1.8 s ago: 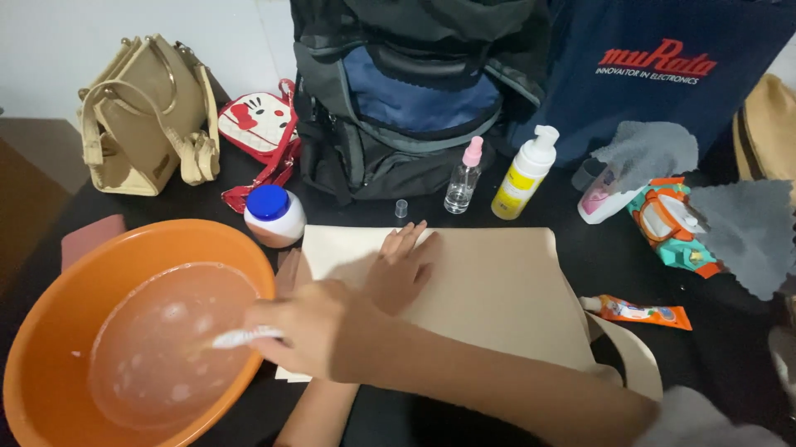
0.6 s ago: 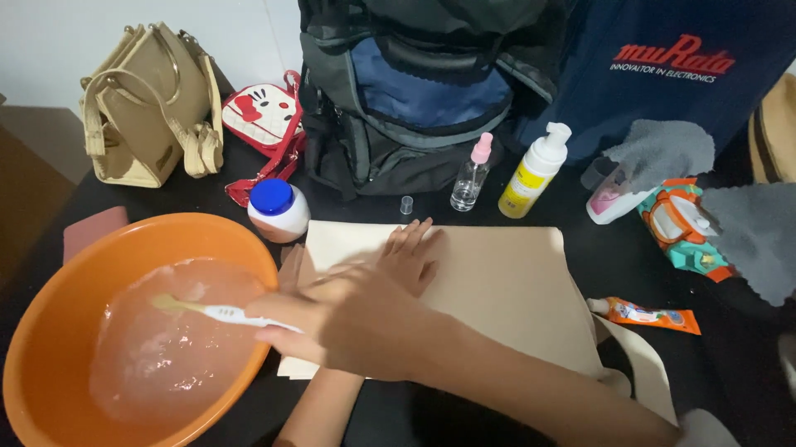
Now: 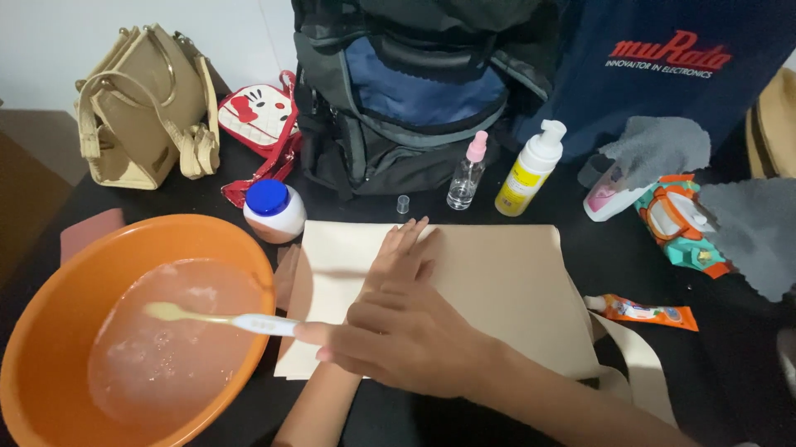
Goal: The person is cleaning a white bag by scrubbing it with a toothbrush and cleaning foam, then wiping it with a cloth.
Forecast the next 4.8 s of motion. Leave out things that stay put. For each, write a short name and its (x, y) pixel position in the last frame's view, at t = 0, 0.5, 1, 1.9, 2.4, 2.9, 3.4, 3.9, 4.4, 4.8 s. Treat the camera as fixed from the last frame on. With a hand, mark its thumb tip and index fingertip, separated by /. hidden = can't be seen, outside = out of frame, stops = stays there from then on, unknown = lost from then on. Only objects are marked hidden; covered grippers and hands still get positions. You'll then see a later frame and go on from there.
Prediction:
white and yellow toothbrush: (255, 324) (290, 351) (372, 310) (594, 268) (599, 261) (595, 287) (589, 305) (573, 251) (574, 301) (610, 269)
right hand: (325, 345)/(308, 328) (332, 375)/(324, 361) (410, 325)/(386, 325) (605, 272)/(631, 280) (606, 266)/(636, 275) (601, 291)/(623, 291) (599, 298)/(623, 304) (584, 262)/(610, 272) (583, 294)/(606, 297) (628, 277)/(646, 290)

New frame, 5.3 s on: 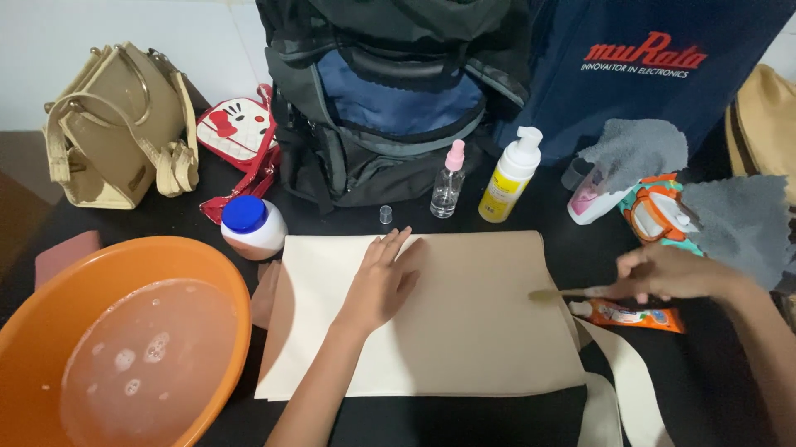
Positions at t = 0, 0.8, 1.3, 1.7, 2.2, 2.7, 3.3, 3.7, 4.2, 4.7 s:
white and yellow toothbrush: (593, 292) (595, 272) (614, 349) (589, 316) (565, 255) (553, 261) (575, 338) (569, 338) (545, 247) (578, 285)
right hand: (614, 286)/(633, 295) (612, 278)/(611, 285) (625, 347)/(637, 359) (600, 310)/(601, 320) (579, 260)/(577, 264) (570, 265)/(564, 270) (593, 333)/(609, 346) (582, 331)/(594, 338) (559, 251)/(557, 257) (597, 289)/(596, 300)

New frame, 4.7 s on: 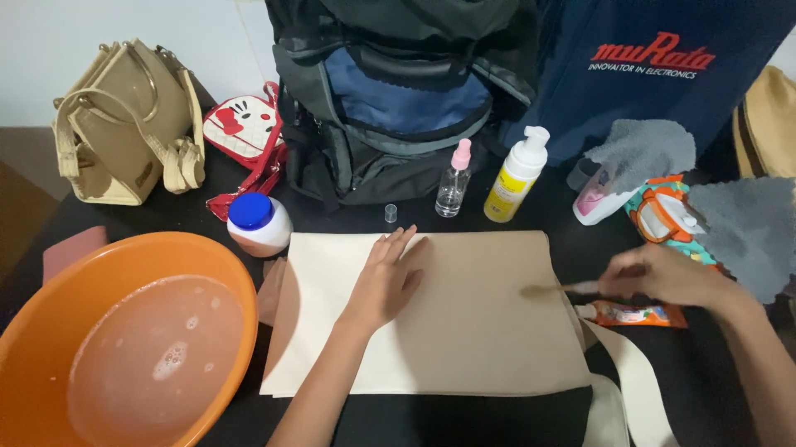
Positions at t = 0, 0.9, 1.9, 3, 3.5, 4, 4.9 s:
white and yellow toothbrush: (585, 288) (584, 243) (556, 272) (570, 316) (587, 356) (628, 338) (266, 370)
right hand: (604, 292)/(602, 303) (596, 234)/(615, 258) (578, 256)/(594, 276) (602, 301)/(616, 315) (629, 330)/(632, 356) (647, 319)/(669, 335) (363, 381)/(297, 359)

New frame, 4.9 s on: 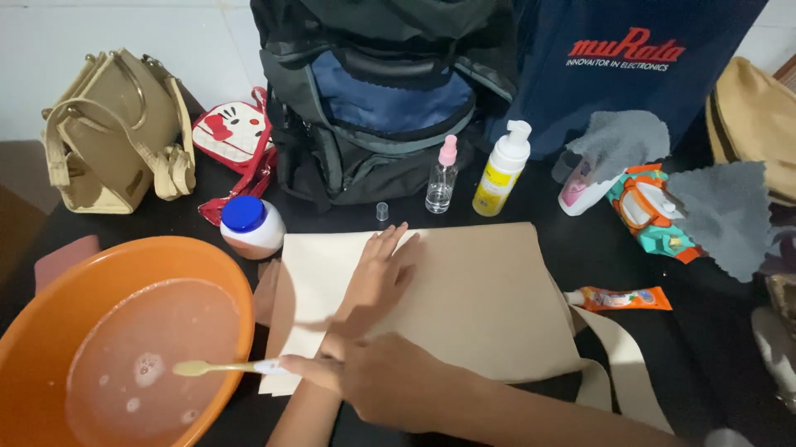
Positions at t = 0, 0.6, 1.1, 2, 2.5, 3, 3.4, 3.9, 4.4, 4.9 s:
white and yellow toothbrush: (264, 366) (593, 256) stops
grey and purple cleaning cloth: (622, 142) (622, 142) (622, 142) (572, 191) (479, 238) (479, 242) (484, 287) (497, 354) (544, 267) (525, 246)
right hand: (360, 374)/(294, 355) (611, 280)/(603, 262) (630, 182)/(623, 115) (602, 199)/(598, 178) (493, 264)/(476, 229) (484, 259)/(462, 247) (504, 308)/(464, 294) (523, 368)/(471, 360) (570, 257)/(564, 255) (529, 242)/(532, 210)

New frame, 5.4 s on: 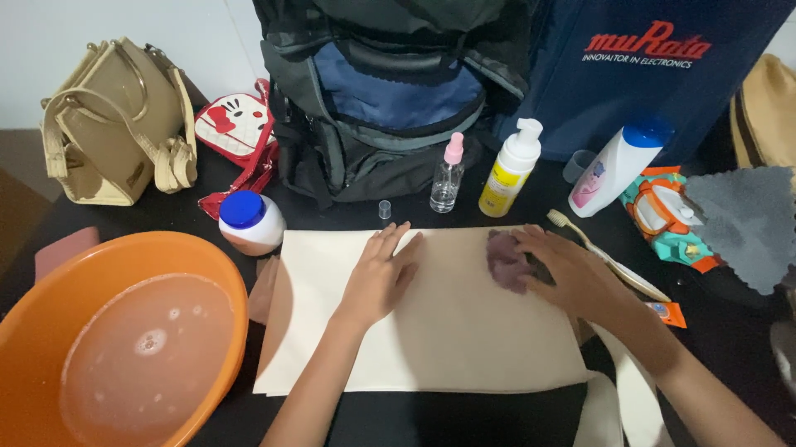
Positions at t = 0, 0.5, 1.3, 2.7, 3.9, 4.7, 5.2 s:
grey and purple cleaning cloth: (512, 260) (506, 242) (552, 273) (537, 368) (484, 238) (515, 384) (520, 257)
right hand: (524, 282)/(516, 245) (512, 254)/(488, 235) (576, 267)/(570, 269) (533, 380)/(539, 405) (472, 239)/(478, 228) (517, 400)/(521, 391) (534, 262)/(524, 251)

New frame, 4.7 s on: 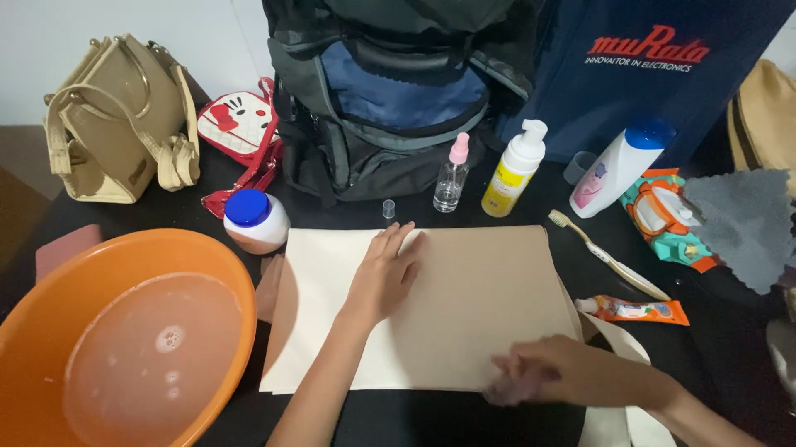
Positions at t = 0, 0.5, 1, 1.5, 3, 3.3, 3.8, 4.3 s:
grey and purple cleaning cloth: (519, 381) (522, 257) (589, 389) (198, 256) (184, 367) (196, 357) (191, 352) (182, 342)
left hand: (412, 261)/(421, 245) (414, 261)/(422, 239) (412, 262)/(422, 241) (417, 253)/(424, 235) (437, 264)/(442, 235) stops
right hand: (520, 397)/(525, 388) (535, 262)/(526, 250) (581, 379)/(595, 396) (220, 228)/(192, 214) (134, 342)/(140, 329) (176, 351)/(173, 343) (160, 339)/(164, 323) (135, 340)/(188, 322)

